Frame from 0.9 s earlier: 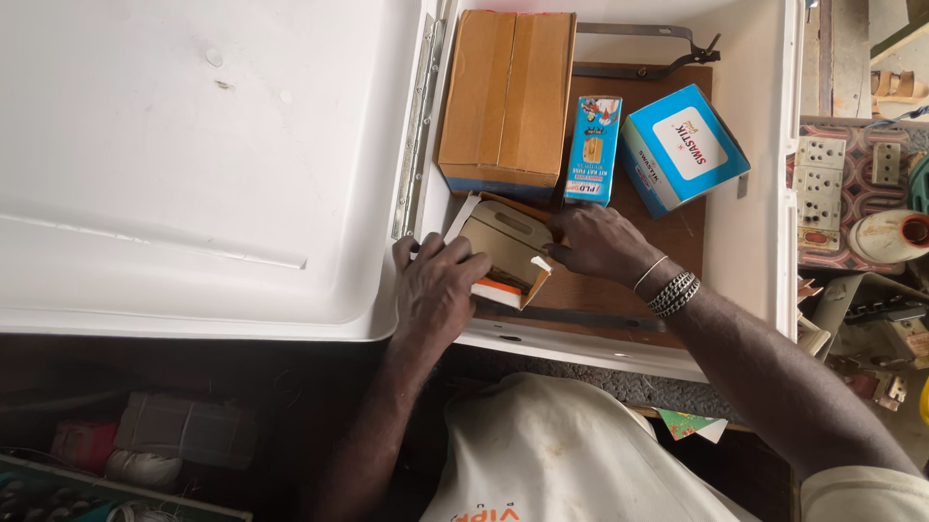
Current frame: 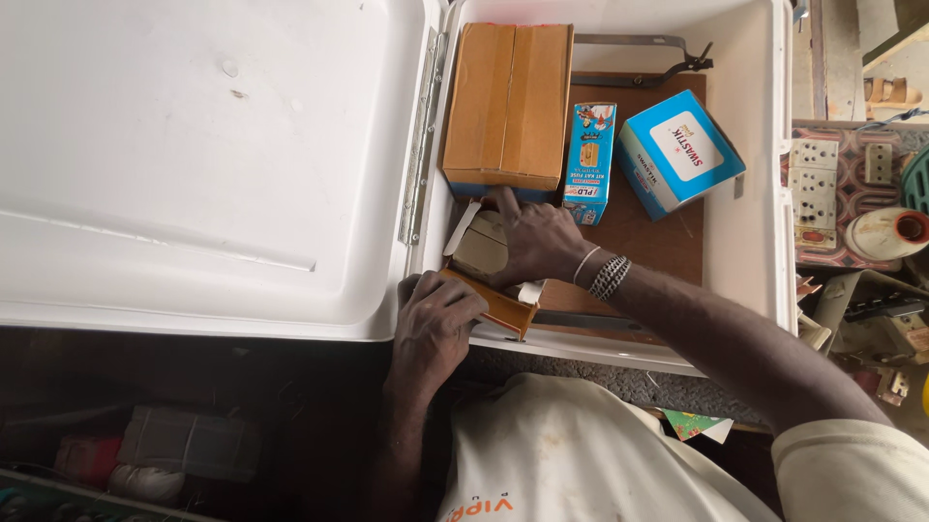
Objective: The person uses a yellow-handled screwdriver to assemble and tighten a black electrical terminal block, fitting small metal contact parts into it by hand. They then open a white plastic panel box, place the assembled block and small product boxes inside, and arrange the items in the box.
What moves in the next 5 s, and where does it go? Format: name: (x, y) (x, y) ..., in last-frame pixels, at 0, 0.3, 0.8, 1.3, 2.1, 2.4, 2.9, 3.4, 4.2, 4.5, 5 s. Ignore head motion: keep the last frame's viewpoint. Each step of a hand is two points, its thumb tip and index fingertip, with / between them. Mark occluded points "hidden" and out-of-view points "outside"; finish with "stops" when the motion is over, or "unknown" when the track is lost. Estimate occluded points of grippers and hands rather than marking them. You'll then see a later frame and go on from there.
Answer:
small carton with orange-brown interior: (486, 283) (483, 281) (390, 344) (224, 458) hidden hidden hidden hidden hidden hidden hidden
cream ceramic fuse base: (485, 255) (569, 190) (817, 217) (640, 255) (347, 329) (420, 311) (529, 309) (815, 320) outside (918, 305) (912, 398)
cream ceramic fuse carrier with copper contacts: (489, 226) (555, 216) (717, 190) (795, 232) outside (875, 337) (871, 308) stops
left hand: (470, 311)/(479, 306) (446, 341)/(444, 342) outside/(62, 487) (604, 390)/(561, 252) (271, 315)/(281, 269) (411, 303)/(423, 258) (531, 345)/(532, 263) (644, 355)/(658, 253) (557, 353)/(566, 304) (532, 341)/(537, 294) (503, 333)/(515, 286)
right hand: (493, 286)/(506, 202) (586, 234)/(607, 115) (833, 246)/(817, 154) (653, 302)/(714, 188) outside (855, 354)/(928, 375) (828, 347)/(906, 347) (775, 350)/(864, 326) (928, 310)/outside (891, 322)/outside (897, 411)/outside

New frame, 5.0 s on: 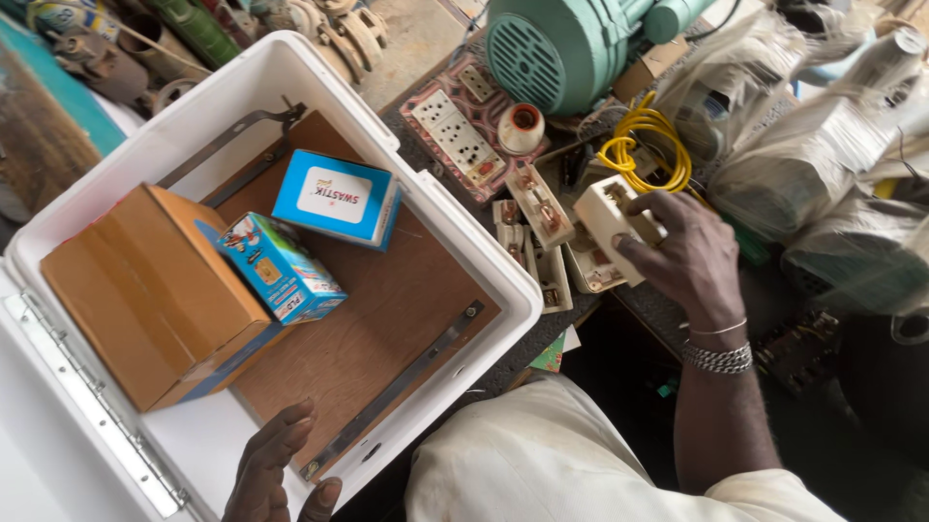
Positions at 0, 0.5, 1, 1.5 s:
cream ceramic fuse base: (617, 225) (593, 201) (576, 194) (575, 202)
left hand: (342, 472)/(314, 425) (363, 454)/(341, 407) (364, 455)/(344, 405) (369, 461)/(347, 411)
right hand: (618, 242)/(634, 211) (578, 226)/(599, 211) (574, 218)/(588, 204) (580, 221)/(582, 212)

